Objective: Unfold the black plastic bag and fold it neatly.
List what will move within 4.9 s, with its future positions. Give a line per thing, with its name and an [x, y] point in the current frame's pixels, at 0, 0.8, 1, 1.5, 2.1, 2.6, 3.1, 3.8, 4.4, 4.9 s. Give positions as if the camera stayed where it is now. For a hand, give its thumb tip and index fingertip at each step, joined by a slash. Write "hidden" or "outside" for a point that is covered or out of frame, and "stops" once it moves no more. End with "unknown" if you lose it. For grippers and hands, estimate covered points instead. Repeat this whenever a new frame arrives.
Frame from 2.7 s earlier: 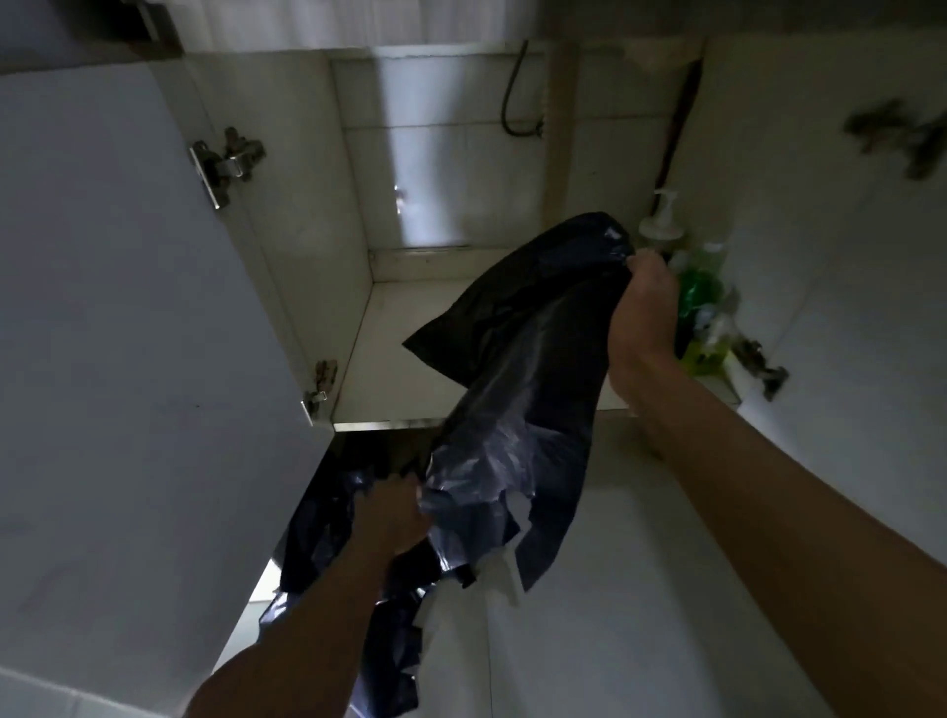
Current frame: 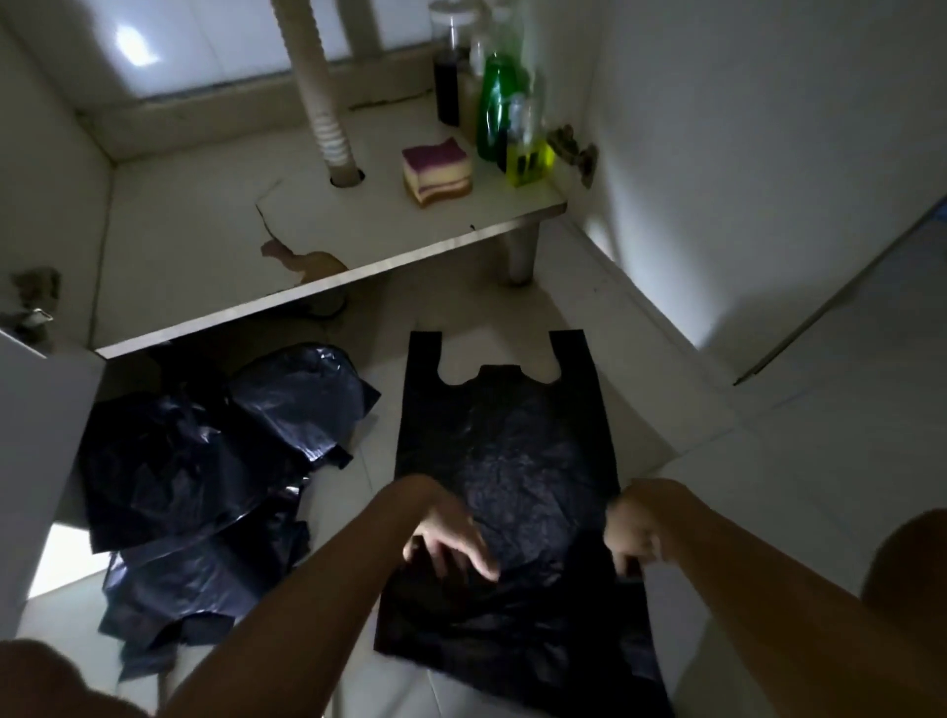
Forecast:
black plastic bag: [511, 518] [487, 473] stops
black plastic bag: [178, 466] [178, 466] [178, 466] [178, 466] [178, 466] [200, 468] [207, 474] [188, 377] [170, 308] [281, 253]
left hand: [493, 577]/[487, 570] [465, 453]/[437, 414] [460, 446]/[436, 409] [378, 396]/[367, 400] [209, 459]/[199, 445] [187, 425]/[169, 441] [159, 406]/[152, 431] outside outside/[4, 40] outside
right hand: [613, 533]/[615, 521] [548, 482]/[569, 439] [542, 476]/[555, 441] [485, 457]/[496, 415] [296, 503]/[305, 475] [230, 466]/[233, 481] [235, 493]/[247, 481] [232, 536]/[251, 517] [179, 209]/[226, 167] [226, 91]/[236, 106]

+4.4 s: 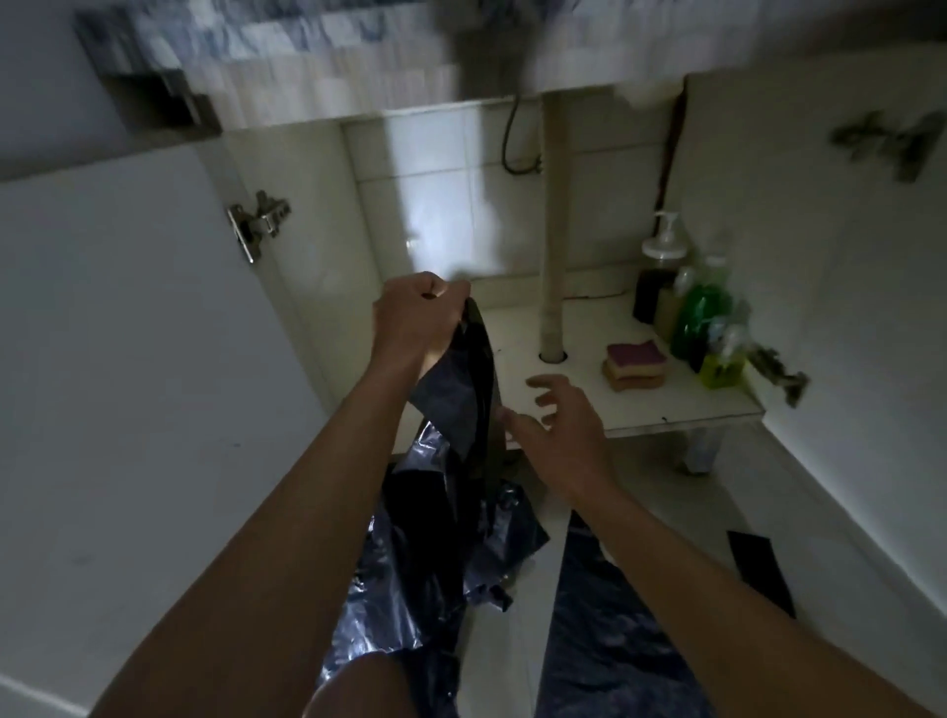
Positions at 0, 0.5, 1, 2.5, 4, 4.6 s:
black plastic bag: [451, 459] [553, 446] [672, 442] [716, 444] [708, 712] outside
left hand: [460, 287]/[452, 315] [542, 277]/[540, 293] [587, 369]/[589, 351] [634, 263]/[616, 248] outside outside
right hand: [500, 408]/[527, 381] [575, 364]/[580, 374] [714, 312]/[714, 344] outside outside outside

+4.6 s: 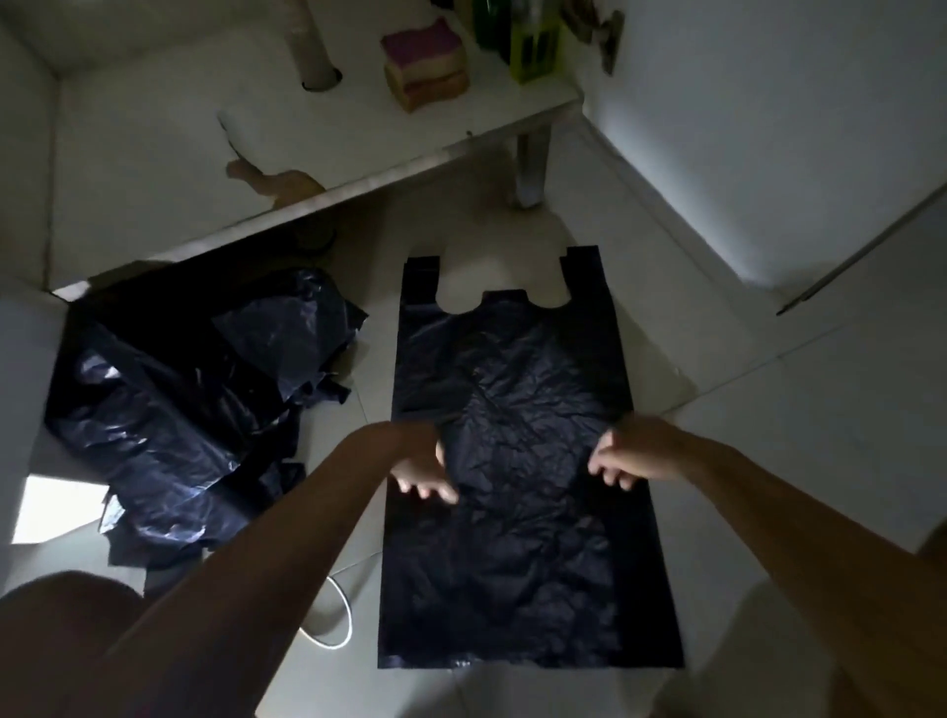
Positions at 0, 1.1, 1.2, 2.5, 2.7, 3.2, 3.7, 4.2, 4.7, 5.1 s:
black plastic bag: [170, 422] [170, 422] [170, 422] [125, 469] [128, 474] [69, 477] outside outside outside outside
left hand: [459, 496]/[443, 490] [399, 408]/[387, 379] [342, 406]/[324, 379] [62, 413]/[60, 419] [75, 382]/[69, 397] outside outside outside outside outside
right hand: [601, 462]/[594, 471] [518, 420]/[518, 390] [478, 412]/[474, 387] [258, 371]/[261, 349] [225, 461]/[227, 420] [194, 474]/[227, 456] [144, 454]/[182, 450] [102, 453]/[136, 432] outside outside

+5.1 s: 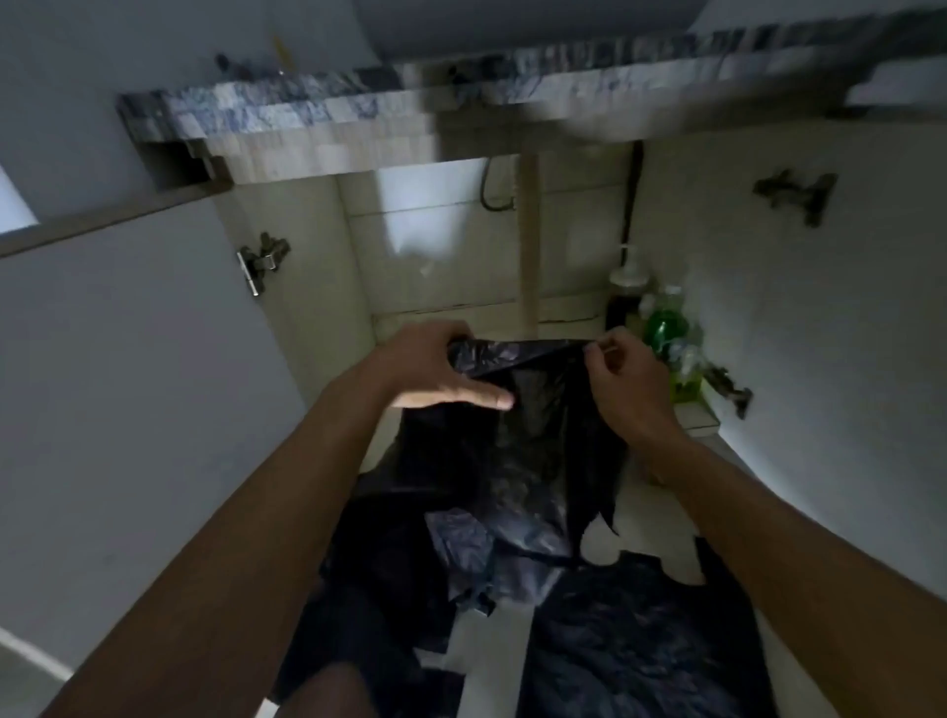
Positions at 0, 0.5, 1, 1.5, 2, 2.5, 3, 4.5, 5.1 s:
black plastic bag: [511, 459] [638, 471] [608, 468] [681, 452] [667, 445] [701, 438] [681, 556] outside outside
left hand: [509, 401]/[472, 369] [504, 347]/[483, 347] [626, 335]/[624, 327] [578, 362]/[561, 362] [585, 299]/[573, 284] [608, 362]/[601, 357] [589, 603]/[584, 594] outside outside/[572, 662]
right hand: [590, 342]/[590, 358] [734, 368]/[748, 362] [683, 375]/[691, 377] [807, 335]/[804, 328] [842, 339]/[855, 342] [929, 372]/outside [861, 657]/[840, 674] outside outside

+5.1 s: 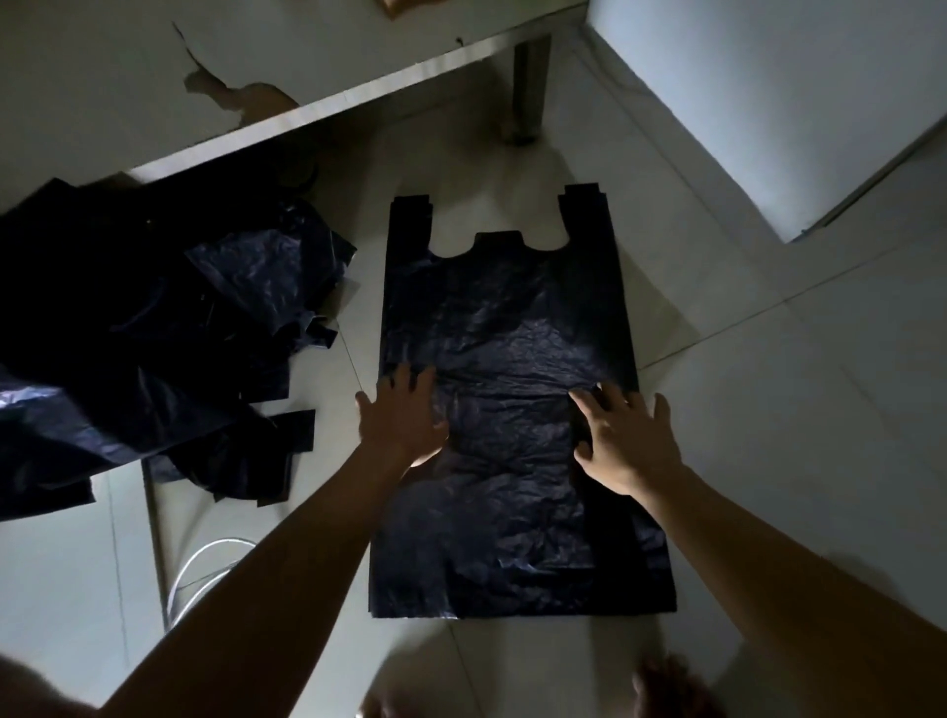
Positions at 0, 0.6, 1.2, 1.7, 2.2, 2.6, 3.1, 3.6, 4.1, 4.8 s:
black plastic bag: [104, 348] [104, 348] [104, 348] [104, 348] [104, 348] [104, 348] [104, 348] [142, 324] outside outside
left hand: [449, 416]/[429, 362] [461, 410]/[425, 359] [471, 337]/[435, 288] [452, 290]/[411, 257] [460, 334]/[437, 293] [349, 302]/[342, 292] [125, 322]/[103, 294] outside outside unknown
right hand: [575, 442]/[577, 385] [557, 434]/[564, 373] [535, 358]/[550, 303] [540, 303]/[564, 257] [515, 344]/[513, 299] [454, 335]/[451, 302] [299, 259]/[317, 243] [304, 296]/[306, 294] [18, 309]/outside [109, 174]/outside

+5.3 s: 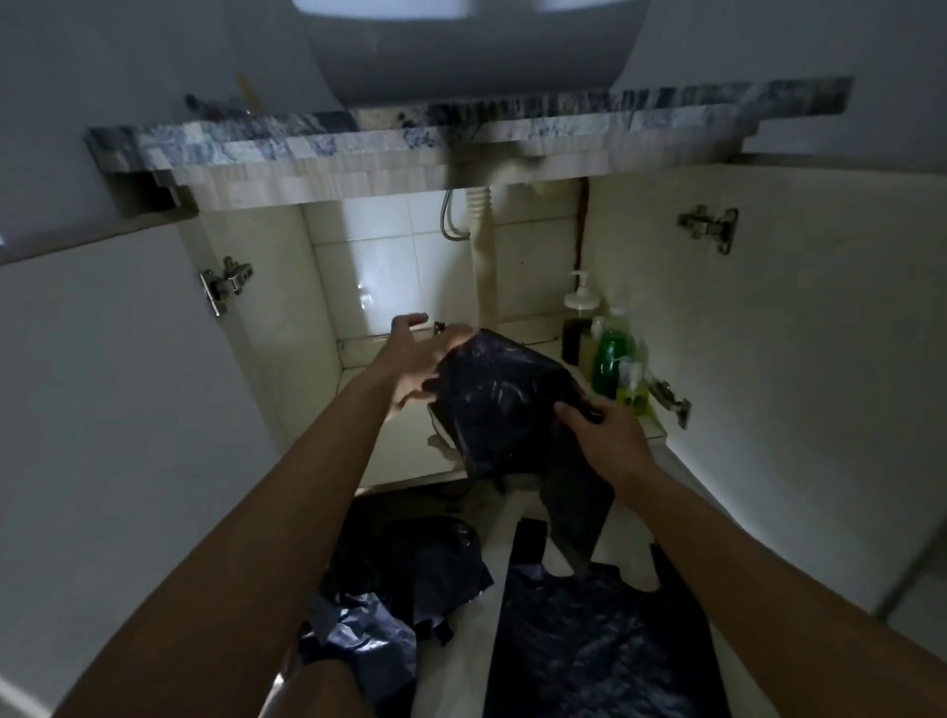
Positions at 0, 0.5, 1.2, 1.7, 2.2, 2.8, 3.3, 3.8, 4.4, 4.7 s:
black plastic bag: [518, 415] [594, 438] [586, 484] [546, 447] [555, 424] [613, 473] [610, 486] [645, 441] [663, 523] [640, 604]
left hand: [479, 327]/[436, 323] [491, 394]/[469, 383] [513, 411]/[523, 374] [540, 334]/[530, 315] [530, 352]/[514, 349] [485, 342]/[477, 343] [519, 330]/[515, 323] [556, 255]/[543, 247] [541, 511]/[543, 513] [540, 637]/[544, 627]
right hand: [555, 404]/[554, 410] [615, 373]/[609, 389] [622, 417]/[598, 404] [593, 374]/[597, 379] [630, 317]/[633, 344] [728, 369]/[745, 377] [749, 401]/[768, 400] [793, 312]/[799, 313] [848, 627]/[840, 611] outside

